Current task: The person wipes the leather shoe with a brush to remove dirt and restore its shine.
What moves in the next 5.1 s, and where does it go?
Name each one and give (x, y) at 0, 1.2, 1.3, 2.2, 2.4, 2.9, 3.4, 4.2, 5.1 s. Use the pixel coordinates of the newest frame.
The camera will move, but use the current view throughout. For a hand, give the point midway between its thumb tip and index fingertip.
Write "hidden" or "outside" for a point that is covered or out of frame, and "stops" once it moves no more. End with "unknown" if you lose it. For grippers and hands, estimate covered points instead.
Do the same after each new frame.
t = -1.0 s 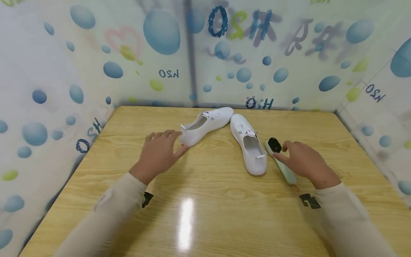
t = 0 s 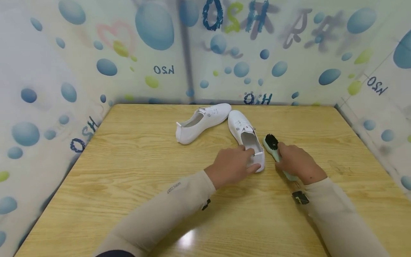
white leather shoe: (246, 138) (230, 177) (228, 180) (224, 184) (224, 185) (227, 164) stops
pale green shoe brush: (277, 156) (254, 151) (247, 159) (232, 169) (229, 174) (228, 177) (214, 174) (223, 172) (226, 173)
left hand: (252, 161) (195, 184) (193, 183) (191, 169) (191, 170) (190, 169) (194, 177) stops
right hand: (275, 161) (254, 153) (245, 158) (229, 166) (227, 172) (225, 175) (214, 177) (221, 174) (226, 173)

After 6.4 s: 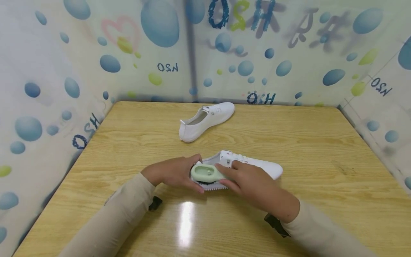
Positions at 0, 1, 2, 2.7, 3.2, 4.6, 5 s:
pale green shoe brush: (217, 173) (223, 171) (236, 168) (224, 169) (237, 170) (219, 170) (245, 168)
right hand: (216, 174) (221, 172) (235, 170) (224, 171) (236, 172) (220, 172) (243, 170)

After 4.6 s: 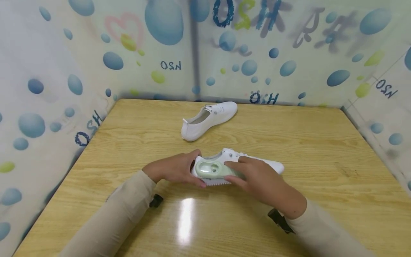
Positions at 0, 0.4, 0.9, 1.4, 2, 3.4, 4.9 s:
white leather shoe: (232, 158) (231, 158) (233, 159) (232, 159) (231, 159) (234, 157) (228, 167)
pale green shoe brush: (222, 170) (248, 168) (223, 170) (241, 172) (239, 169) (234, 167) (257, 169)
right hand: (222, 172) (246, 171) (222, 174) (239, 174) (238, 172) (234, 169) (253, 172)

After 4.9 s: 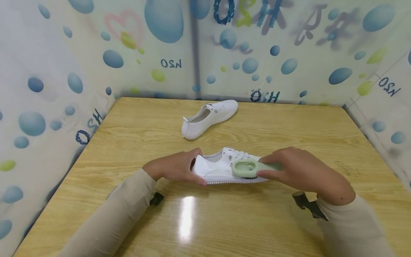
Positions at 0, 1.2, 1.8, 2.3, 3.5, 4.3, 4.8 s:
white leather shoe: (229, 166) (232, 158) (233, 167) (231, 157) (227, 167) (232, 161) (233, 160)
pale green shoe brush: (257, 168) (244, 168) (273, 162) (244, 167) (255, 169) (250, 172) (245, 172)
right hand: (253, 171) (241, 170) (268, 166) (239, 170) (250, 170) (245, 174) (242, 174)

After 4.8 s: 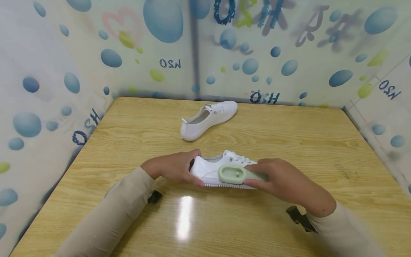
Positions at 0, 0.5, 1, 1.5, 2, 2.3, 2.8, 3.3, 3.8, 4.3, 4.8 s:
pale green shoe brush: (245, 175) (257, 174) (235, 177) (257, 175) (232, 177) (253, 175) (237, 176) (254, 174) (260, 168) (267, 161) (265, 158)
left hand: (199, 174) (199, 174) (199, 174) (199, 174) (199, 174) (199, 174) (199, 175) (198, 174) (190, 170) (189, 175) (191, 164)
right hand: (241, 177) (252, 177) (232, 179) (251, 178) (229, 179) (248, 177) (234, 178) (249, 175) (257, 170) (258, 160) (257, 155)

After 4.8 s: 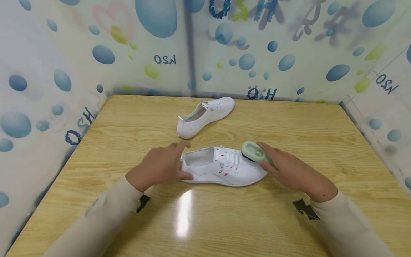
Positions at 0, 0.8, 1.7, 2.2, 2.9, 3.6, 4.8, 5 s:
pale green shoe brush: (262, 155) (267, 169) (267, 168) (269, 175) (268, 173) (267, 171) (272, 163) (274, 171)
left hand: (188, 163) (186, 177) stops
right hand: (254, 153) (257, 168) (256, 168) (257, 174) (256, 174) (255, 172) (260, 164) (261, 172)

